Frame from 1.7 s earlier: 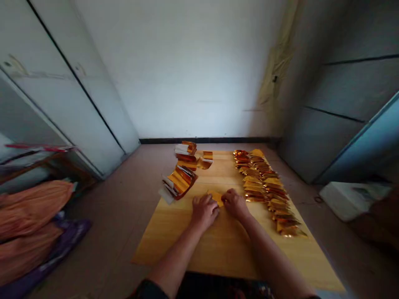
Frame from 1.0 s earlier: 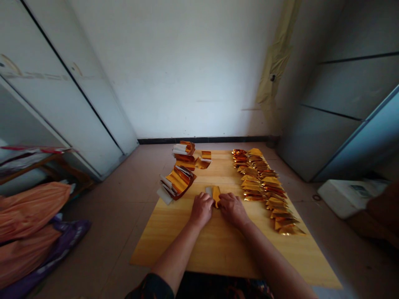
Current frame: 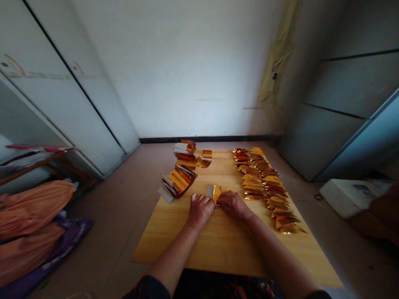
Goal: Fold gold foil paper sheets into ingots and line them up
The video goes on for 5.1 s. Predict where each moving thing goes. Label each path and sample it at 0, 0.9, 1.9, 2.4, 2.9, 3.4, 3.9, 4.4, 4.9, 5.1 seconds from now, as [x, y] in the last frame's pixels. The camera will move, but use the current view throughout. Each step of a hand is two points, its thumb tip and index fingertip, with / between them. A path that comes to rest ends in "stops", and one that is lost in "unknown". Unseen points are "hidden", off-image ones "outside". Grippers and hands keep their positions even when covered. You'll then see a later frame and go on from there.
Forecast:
left hand: [214, 202]/[213, 206] [212, 206]/[215, 207] [207, 210]/[213, 211] [208, 213]/[215, 207] [208, 214]/[216, 209] [214, 209]/[214, 209] [205, 199]/[210, 201] [211, 204]/[210, 201] [210, 200]/[212, 200] [210, 199]/[212, 200]
right hand: [221, 204]/[217, 205] [217, 204]/[216, 205] [214, 197]/[215, 197] [214, 197]/[216, 198] [218, 197]/[216, 198] [219, 196]/[216, 197] [217, 203]/[217, 205] [218, 200]/[218, 201] [216, 203]/[215, 198] [218, 198]/[216, 198]

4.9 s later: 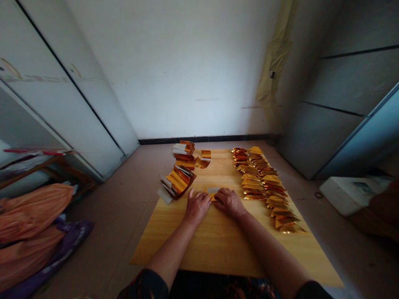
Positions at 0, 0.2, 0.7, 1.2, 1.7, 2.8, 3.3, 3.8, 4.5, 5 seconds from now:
left hand: [209, 201]/[211, 200] [209, 200]/[211, 201] [206, 202]/[210, 204] [205, 203]/[211, 203] [209, 208]/[213, 205] [212, 210]/[214, 202] [212, 210]/[215, 203] [206, 200]/[207, 198] [207, 203]/[207, 200] [207, 203]/[207, 202]
right hand: [215, 203]/[214, 199] [217, 199]/[215, 199] [218, 201]/[216, 203] [220, 198]/[218, 199] [218, 197]/[216, 197] [218, 196]/[218, 194] [219, 197]/[218, 192] [215, 206]/[213, 207] [215, 203]/[215, 205] [214, 205]/[212, 203]

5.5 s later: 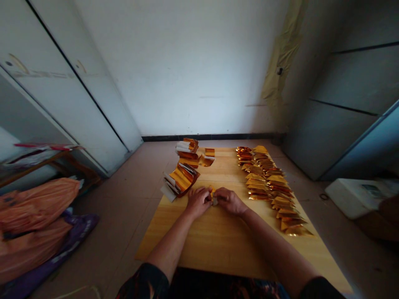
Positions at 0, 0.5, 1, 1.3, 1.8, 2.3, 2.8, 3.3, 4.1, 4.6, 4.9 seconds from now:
left hand: [211, 202]/[212, 196] [211, 203]/[211, 201] [210, 200]/[212, 200] [212, 201]/[212, 199] [212, 201]/[211, 200] [212, 199]/[212, 198] [207, 201]/[212, 198] [212, 200]/[215, 198] [213, 199]/[213, 198] [208, 193]/[214, 188] [207, 193]/[213, 185]
right hand: [216, 201]/[212, 200] [216, 198]/[215, 200] [215, 196]/[216, 198] [216, 197]/[216, 198] [218, 198]/[217, 195] [219, 202]/[214, 202] [218, 201]/[219, 204] [220, 203]/[221, 200] [220, 202]/[222, 199] [223, 194]/[223, 197] [224, 192]/[222, 192]

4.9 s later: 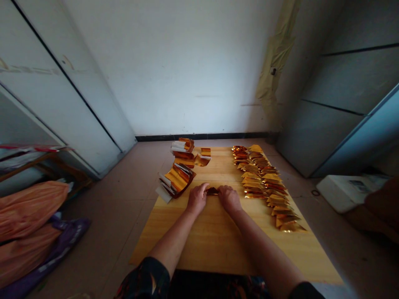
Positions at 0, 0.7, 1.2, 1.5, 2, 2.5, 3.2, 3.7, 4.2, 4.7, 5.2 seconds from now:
left hand: [203, 193]/[209, 185] [202, 195]/[208, 184] [204, 196]/[209, 191] [205, 193]/[208, 189] [205, 194]/[209, 189] [205, 193]/[210, 190] [207, 199]/[211, 197] [203, 200]/[210, 199] [203, 199]/[209, 199] [201, 202]/[208, 200] [206, 195]/[208, 194]
right hand: [220, 192]/[218, 192] [220, 192]/[218, 193] [220, 194]/[220, 197] [220, 193]/[221, 195] [219, 192]/[220, 194] [220, 194]/[220, 192] [219, 192]/[218, 193] [212, 196]/[217, 191] [222, 195]/[218, 193] [221, 193]/[218, 194] [218, 191]/[217, 192]

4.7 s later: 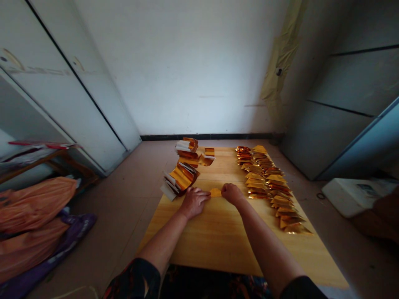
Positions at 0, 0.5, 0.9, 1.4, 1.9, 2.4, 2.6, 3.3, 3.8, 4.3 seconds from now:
left hand: [205, 200]/[212, 199] [210, 194]/[212, 193] [206, 195]/[212, 194] [205, 193]/[211, 192] [208, 195]/[212, 191] [212, 194]/[214, 192] [213, 195]/[214, 194] [213, 194]/[214, 194] [211, 192]/[212, 194] [210, 192]/[212, 195]

